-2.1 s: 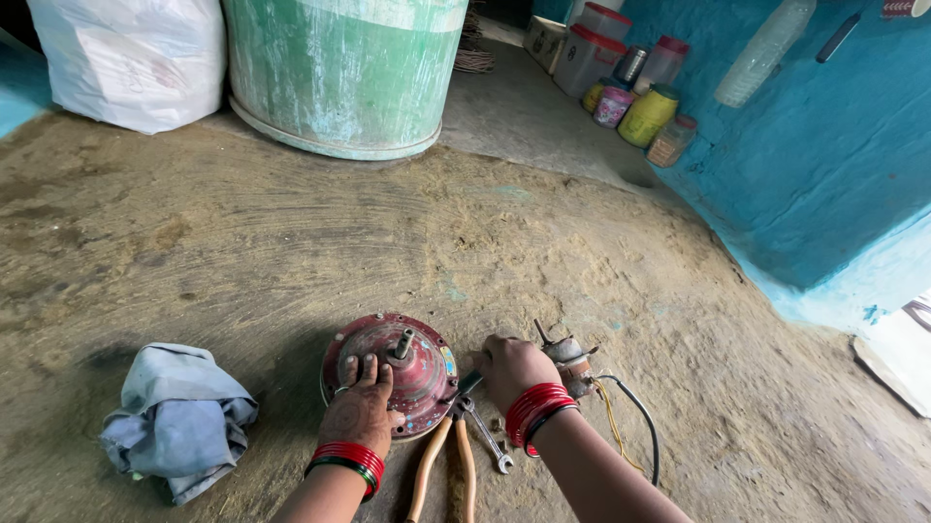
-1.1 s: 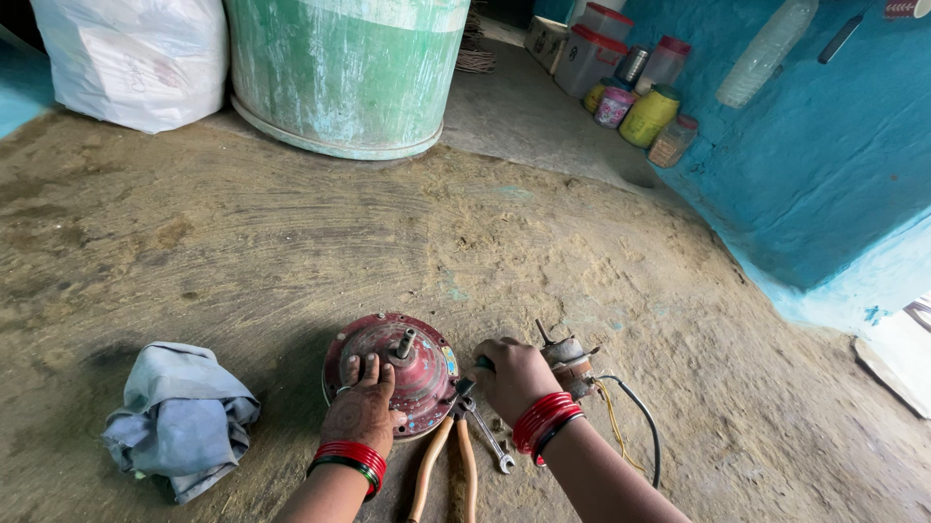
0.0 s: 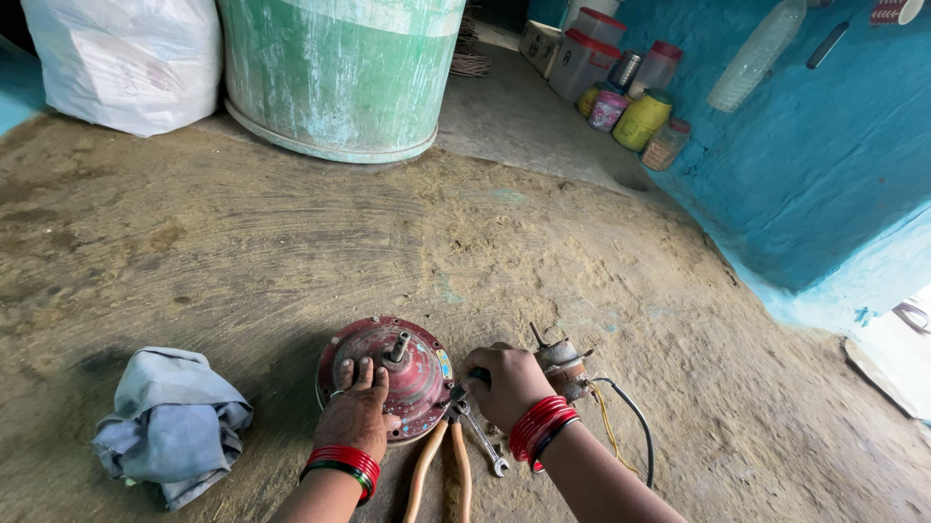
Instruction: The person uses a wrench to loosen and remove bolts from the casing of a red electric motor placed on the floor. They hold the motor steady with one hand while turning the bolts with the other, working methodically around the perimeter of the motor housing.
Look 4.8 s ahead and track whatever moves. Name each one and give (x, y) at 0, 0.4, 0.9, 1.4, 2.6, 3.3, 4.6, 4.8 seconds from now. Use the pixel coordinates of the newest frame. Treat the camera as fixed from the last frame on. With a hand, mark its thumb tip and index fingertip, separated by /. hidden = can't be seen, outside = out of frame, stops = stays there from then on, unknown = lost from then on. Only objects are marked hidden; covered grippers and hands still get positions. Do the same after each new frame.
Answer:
teal-handled screwdriver: (465, 384) (464, 379) (462, 380) (461, 380) (463, 387) (480, 408) (510, 417) (503, 423)
left hand: (395, 415)/(381, 366) (395, 417)/(382, 366) (396, 417)/(381, 366) (394, 416)/(381, 366) (397, 417)/(382, 366) (397, 419)/(382, 366) (403, 417)/(393, 448) (421, 466)/(401, 489)
right hand: (468, 383)/(464, 369) (465, 374)/(465, 365) (484, 371)/(463, 364) (482, 378)/(468, 359) (474, 394)/(470, 378) (489, 406)/(497, 427) (510, 432)/(519, 434) (497, 441)/(510, 440)

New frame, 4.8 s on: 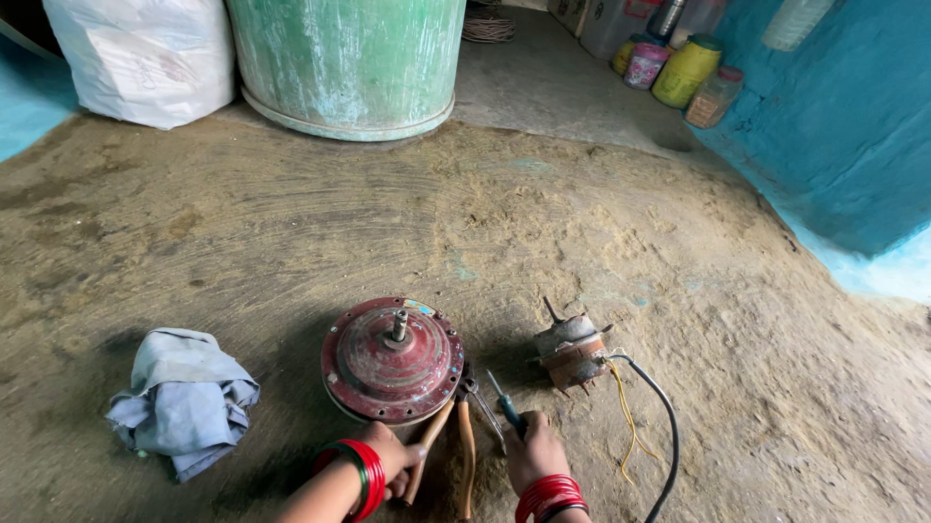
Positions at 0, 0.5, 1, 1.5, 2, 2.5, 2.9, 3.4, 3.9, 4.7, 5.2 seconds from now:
teal-handled screwdriver: (508, 407) (484, 428) (490, 419) (356, 492) stops
tan-handled pliers: (449, 431) (455, 430) (477, 429) (446, 414) stops
small metal bolt: hidden hidden hidden hidden (528, 413) (495, 383) (437, 355) (426, 350) (430, 350) (445, 347) (431, 332)
left hand: (427, 449)/(409, 471) (438, 484)/(423, 456) (460, 473)/(450, 456) (405, 391)/(394, 369) (406, 414)/(358, 329) (411, 430)/(351, 331) stops
right hand: (508, 424)/(523, 422) (463, 460)/(500, 440) (478, 445)/(509, 430) (541, 431)/(538, 416) (532, 430)/(532, 414) (510, 394)/(509, 386) (465, 377)/(465, 367) (458, 378)/(456, 365) (456, 383)/(448, 373) (474, 380)/(466, 365) (516, 407)/(508, 387)

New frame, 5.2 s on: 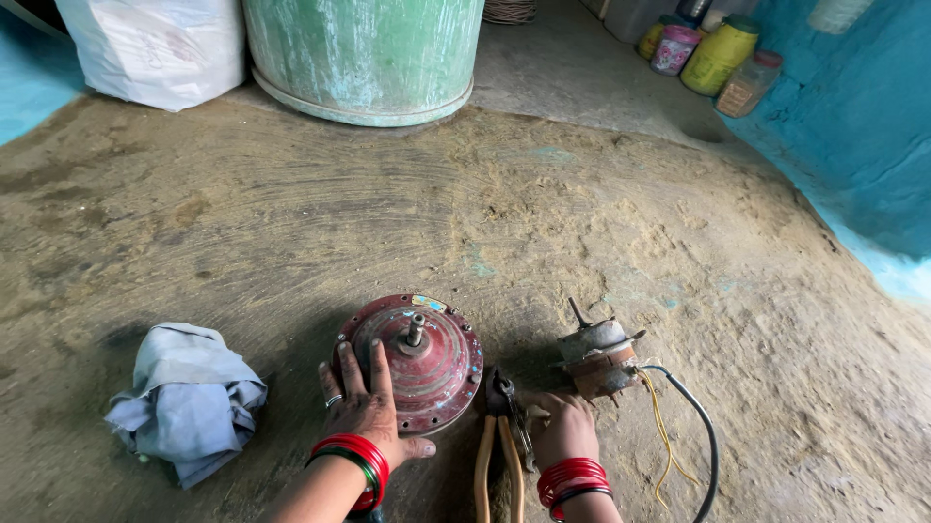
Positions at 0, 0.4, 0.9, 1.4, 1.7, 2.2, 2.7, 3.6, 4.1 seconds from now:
small metal bolt: hidden (539, 417) (458, 388) (456, 393) stops
left hand: (432, 452)/(369, 340) (437, 439)/(370, 343) (431, 440)/(390, 336) (430, 451)/(390, 341) (430, 442)/(391, 339) (429, 450)/(389, 342) (429, 451)/(390, 341) (428, 453)/(389, 341) (416, 439)/(391, 343)
right hand: (539, 419)/(531, 398) (526, 415)/(529, 401) (466, 399)/(467, 384) (469, 402)/(459, 388) (476, 404)/(462, 384) (477, 410)/(461, 387) (460, 403)/(467, 392) (457, 412)/(468, 383) (465, 408)/(458, 390)

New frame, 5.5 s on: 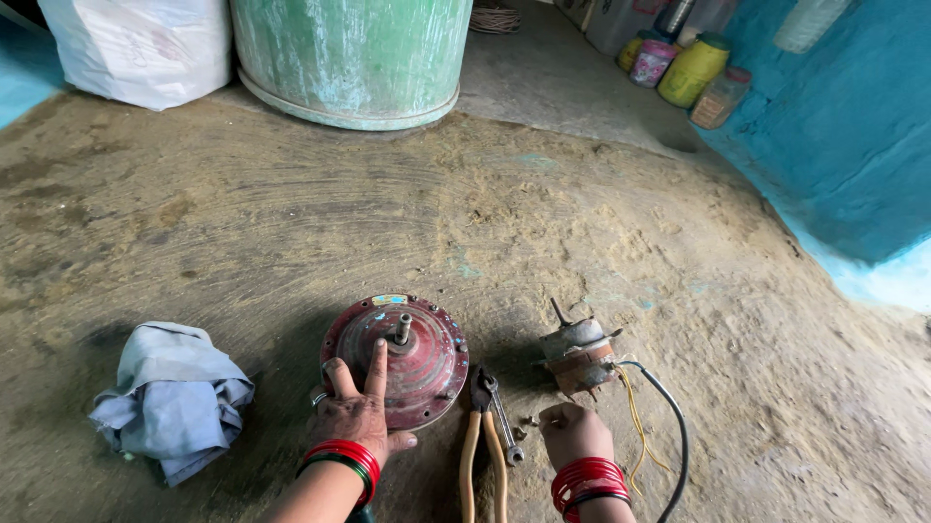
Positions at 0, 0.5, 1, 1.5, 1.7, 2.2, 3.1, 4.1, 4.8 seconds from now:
steel wrench: (502, 420) (502, 415) (498, 413) (461, 464) (454, 474) (493, 429) (473, 419) (471, 421) (450, 419)
right hand: (543, 422)/(545, 417) (510, 443)/(515, 435) (520, 423)/(504, 418) (470, 466)/(482, 466) (471, 491)/(479, 483) (497, 437)/(500, 443) (479, 423)/(469, 433) (471, 422)/(459, 437) (444, 419)/(437, 427)

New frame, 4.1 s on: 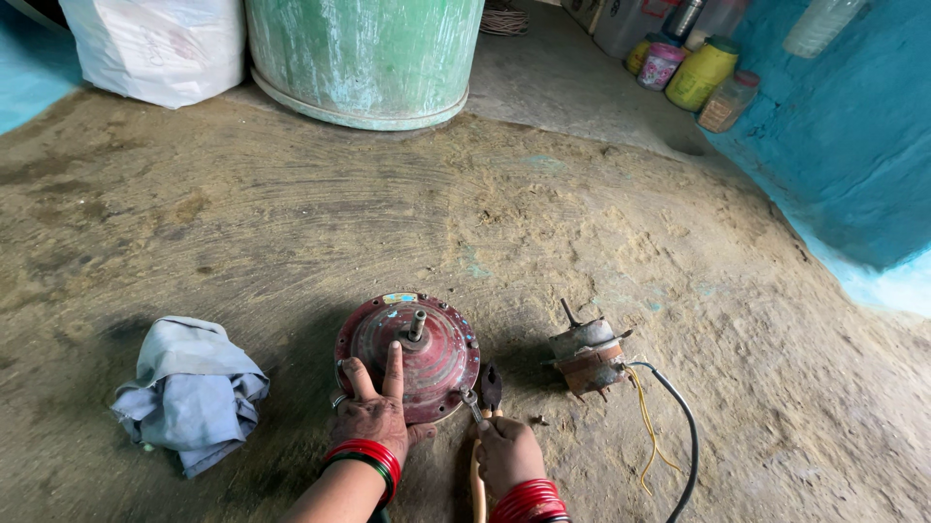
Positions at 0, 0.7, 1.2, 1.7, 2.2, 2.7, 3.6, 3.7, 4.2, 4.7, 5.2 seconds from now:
steel wrench: (480, 418) (460, 416) (480, 411) (487, 408) (461, 409) (448, 425) (486, 413) (487, 414) (479, 415) (473, 429) (470, 384)
left hand: (434, 434)/(393, 340) (426, 433)/(390, 346) (430, 435)/(392, 341) (427, 431)/(393, 340) (419, 425)/(393, 344) (427, 437)/(393, 346) (429, 437)/(393, 340) (429, 438)/(394, 341) (431, 436)/(394, 340) (432, 435)/(392, 340) (379, 411)/(395, 341)
right hand: (480, 420)/(468, 434) (454, 417)/(447, 424) (485, 421)/(476, 430) (494, 416)/(489, 427) (484, 402)/(447, 427) (450, 443)/(438, 447) (494, 415)/(478, 428) (495, 415)/(480, 430) (480, 413)/(470, 430) (474, 434)/(468, 449) (464, 400)/(469, 384)

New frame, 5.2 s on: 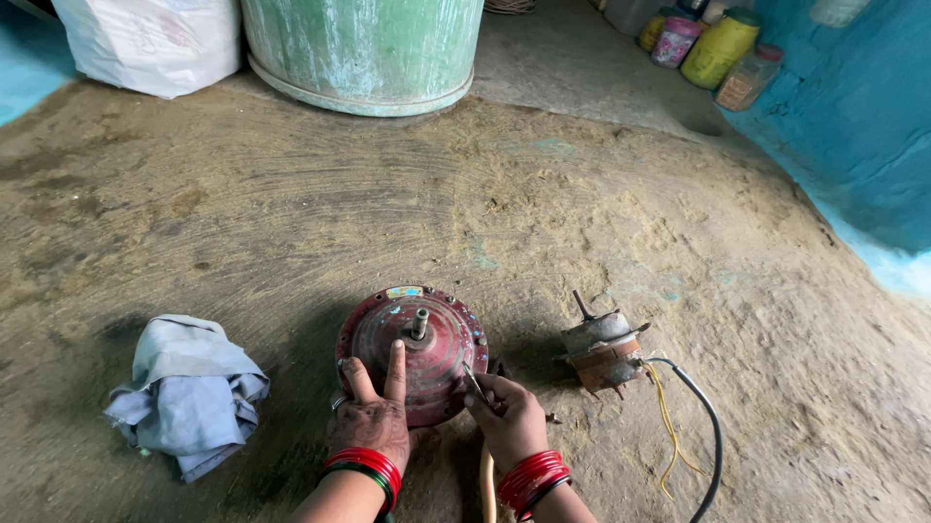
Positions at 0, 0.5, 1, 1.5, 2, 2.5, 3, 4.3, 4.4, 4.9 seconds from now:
steel wrench: (476, 384) (481, 383) (478, 381) (487, 378) (473, 384) (473, 385) (493, 382) (487, 383) (499, 375) (494, 380)
left hand: (380, 413)/(396, 338) (379, 415)/(396, 339) (378, 411)/(396, 339) (379, 413)/(393, 338) (378, 414)/(395, 338) (381, 414)/(396, 337) (384, 419)/(394, 341) (383, 414)/(397, 335) (397, 426)/(394, 342) (392, 423)/(392, 342)
right hand: (469, 400)/(475, 383) (466, 395)/(478, 387) (456, 407)/(479, 400) (462, 397)/(476, 375) (463, 396)/(469, 388) (463, 397)/(477, 389) (462, 395)/(481, 397) (469, 398)/(472, 387) (464, 398)/(483, 402) (468, 400)/(478, 387)

